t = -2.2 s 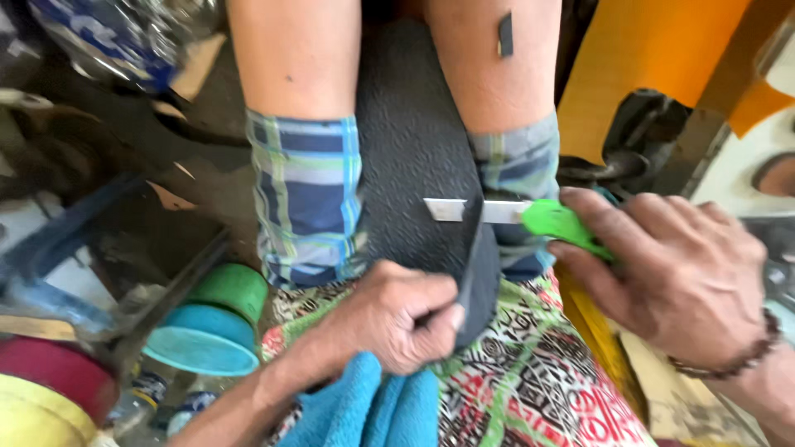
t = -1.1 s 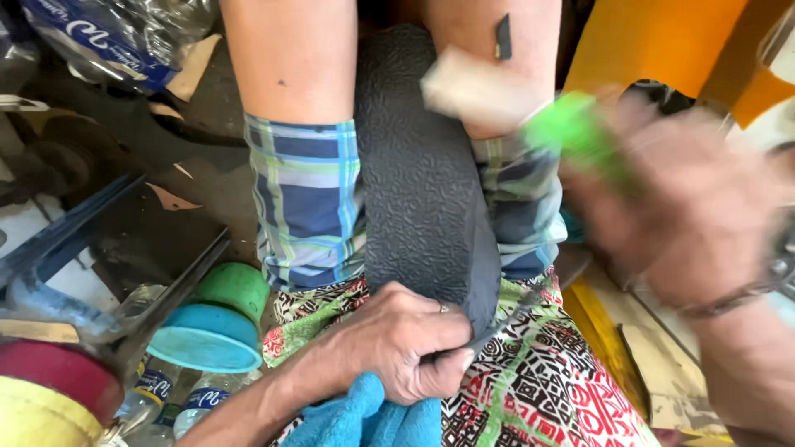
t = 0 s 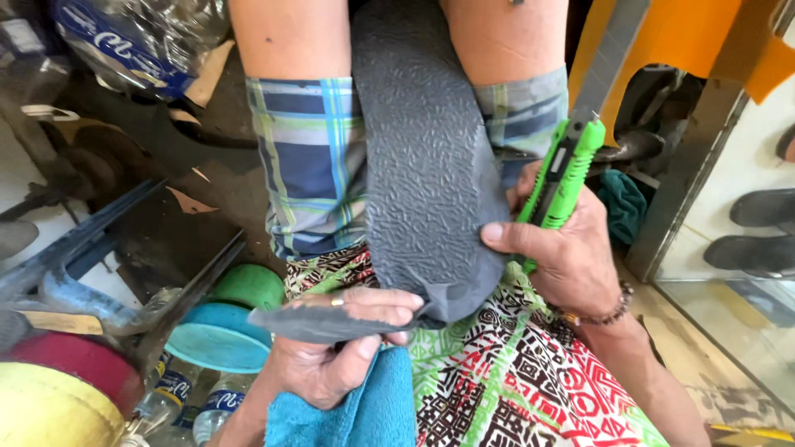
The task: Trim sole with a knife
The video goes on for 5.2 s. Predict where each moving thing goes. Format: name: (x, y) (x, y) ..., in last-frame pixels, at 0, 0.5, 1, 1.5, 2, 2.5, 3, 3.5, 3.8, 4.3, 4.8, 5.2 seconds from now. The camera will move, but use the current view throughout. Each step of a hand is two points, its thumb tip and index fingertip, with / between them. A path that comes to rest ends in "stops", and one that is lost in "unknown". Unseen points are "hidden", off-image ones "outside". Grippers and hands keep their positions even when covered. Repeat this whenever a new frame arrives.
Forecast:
green utility knife: (580, 130) (618, 83) outside outside outside outside outside (578, 21) (568, 37) (581, 31) (603, 43) (550, 18)
black textured rubber sole: (426, 161) (539, 232) (519, 121) (509, 75) (482, 68) (463, 87) (443, 116) (452, 148) (466, 145) (466, 134) (479, 155) (427, 135)
left hand: (375, 337)/(407, 321) (470, 234)/(495, 107) (470, 138)/(450, 89) (537, 165)/outside (573, 83)/outside (518, 78)/outside (508, 70)/outside (511, 78)/outside (520, 109)/outside (544, 110)/outside (537, 140)/outside (483, 120)/outside
right hand: (487, 236)/(520, 195) (606, 229)/(611, 182) outside outside outside outside (622, 5)/outside (564, 78)/(553, 61) (554, 91)/(548, 66) (560, 79)/(549, 70) (576, 92)/(575, 75) (530, 68)/(533, 53)

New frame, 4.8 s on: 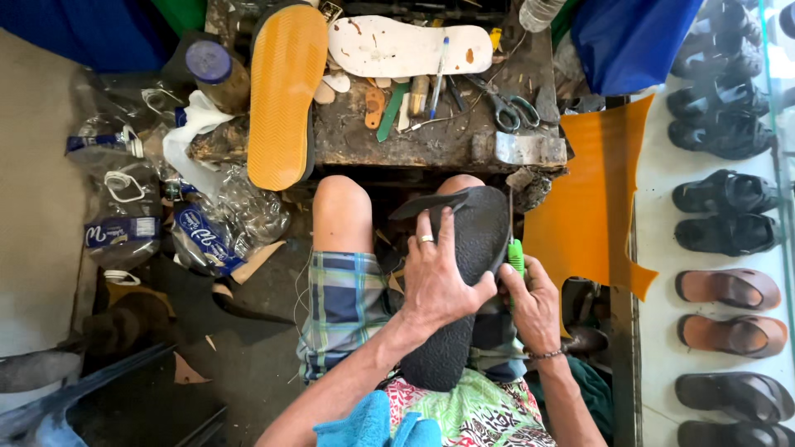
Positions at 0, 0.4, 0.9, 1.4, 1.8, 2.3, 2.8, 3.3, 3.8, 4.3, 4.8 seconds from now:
green utility knife: (514, 247) (488, 236) (454, 220) (458, 217) (478, 219) (475, 216) (478, 210) (502, 282) (492, 289) (475, 271) (482, 276)
black textured rubber sole: (460, 286) (434, 273) (398, 253) (406, 254) (427, 256) (426, 256) (422, 252) stops
left hand: (487, 280)/(446, 206) (460, 269)/(415, 201) (425, 250)/(377, 193) (431, 247)/(380, 192) (452, 249)/(405, 191) (454, 252)/(401, 192) (426, 241)/(404, 218) (414, 234)/(399, 214) (408, 232)/(400, 216) (401, 231)/(396, 211) (402, 234)/(385, 206)
right hand: (507, 268)/(506, 262) (482, 256)/(483, 251) (447, 239)/(455, 236) (452, 235)/(458, 233) (471, 238)/(475, 238) (469, 236)/(473, 240) (471, 228)/(478, 218) (498, 302)/(508, 268) (493, 304)/(501, 275) (474, 283)/(486, 258) (480, 287)/(495, 264)

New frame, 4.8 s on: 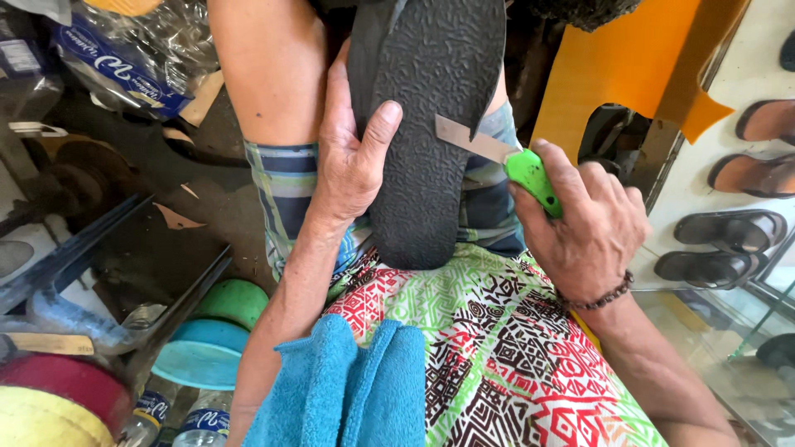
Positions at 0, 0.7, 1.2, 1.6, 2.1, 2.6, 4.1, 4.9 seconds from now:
green utility knife: (515, 163) (506, 129) (524, 88) (538, 70) (545, 38) (556, 18) (513, 101) (555, 96)
black textured rubber sole: (429, 124) (427, 123) (426, 119) (424, 109) (418, 103) (413, 105) (413, 116) (429, 121)
left hand: (391, 103)/(357, 38) (388, 107)/(350, 39) (391, 106)/(353, 35) (389, 104)/(356, 34) (384, 102)/(345, 32) (382, 101)/(345, 28) outside (430, 25)/outside
right hand: (512, 181)/(540, 144) (500, 152)/(530, 106) (519, 116)/(556, 60) (528, 99)/(568, 44) (543, 70)/(575, 9) (555, 55)/outside (509, 135)/(534, 74) (551, 135)/(588, 66)

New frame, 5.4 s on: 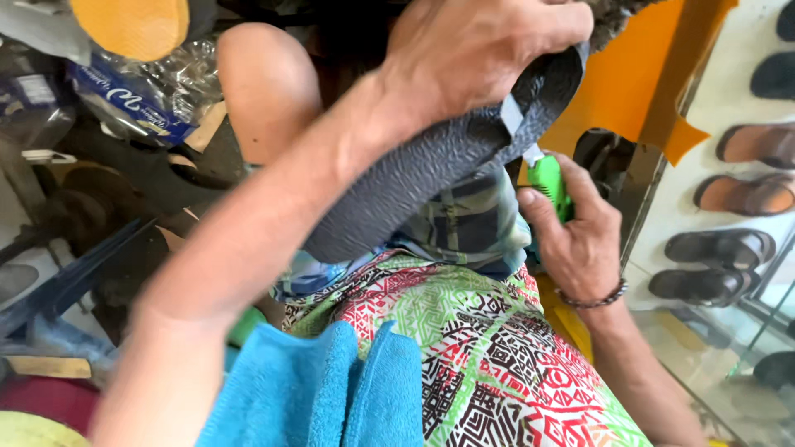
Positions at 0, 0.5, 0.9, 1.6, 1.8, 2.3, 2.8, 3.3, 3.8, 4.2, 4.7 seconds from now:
green utility knife: (537, 164) (514, 197) (559, 199) (545, 146) (540, 142) (546, 136) (558, 130) (563, 107) (548, 75) (551, 73) (556, 84)
black textured rubber sole: (435, 155) (373, 116) (372, 107) (365, 105) (370, 105) (368, 103) (364, 101) (365, 104) (365, 94) (373, 96) (374, 92)
thin black rubber strip: (565, 81) (502, 129) (508, 112) (510, 109) (511, 105) (509, 101) (507, 96) (510, 83) (510, 66) (507, 55) (505, 49)
left hand: (532, 41)/(545, 49) (477, 93)/(508, 98) (503, 73)/(514, 75) (496, 75)/(509, 74) (498, 75)/(511, 74) (493, 74)/(506, 67) (490, 72)/(503, 65) (485, 62)/(497, 51) (482, 49)/(494, 41) (482, 37)/(491, 33) (477, 37)/(488, 28)
right hand: (524, 192)/(545, 162) (510, 219)/(532, 173) (553, 219)/(586, 180) (543, 169)/(568, 124) (541, 163)/(565, 119) (545, 159)/(576, 113) (559, 153)/(590, 106) (559, 126)/(591, 80) (542, 105)/(577, 41) (546, 105)/(579, 42) (554, 113)/(583, 53)

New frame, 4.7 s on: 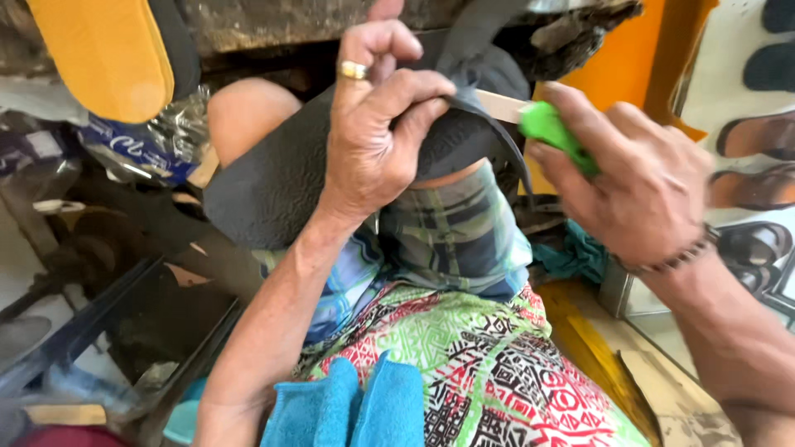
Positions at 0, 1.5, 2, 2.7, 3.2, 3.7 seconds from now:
green utility knife: (530, 118) (725, 17) (553, 87) (427, 107) (311, 176) (209, 204)
black textured rubber sole: (348, 149) (372, 142) (403, 148) (365, 207) (336, 332) (277, 330)
thin black rubber strip: (470, 99) (389, 61) (306, 223) hidden hidden hidden
left hand: (441, 90)/(451, 82) (342, 59)/(348, 46) (255, 238)/(257, 208) (195, 394)/(195, 377) outside/(275, 404) (250, 428)/(251, 411)
right hand: (531, 146)/(554, 87) (681, 12)/outside (510, 118)/(540, 126) (438, 135)/(409, 114) (340, 205)/(316, 203) (254, 214)/(236, 218)

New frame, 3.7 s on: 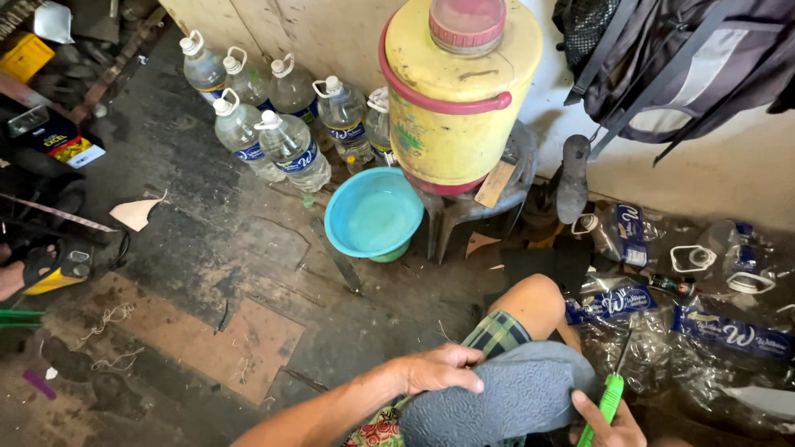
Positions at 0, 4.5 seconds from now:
green utility knife: (612, 387) (568, 350)
black textured rubber sole: (499, 400) (504, 361)
left hand: (482, 388)/(481, 381) (533, 391)/(554, 399)
right hand: (589, 416)/(586, 395) (544, 368)/(550, 349)

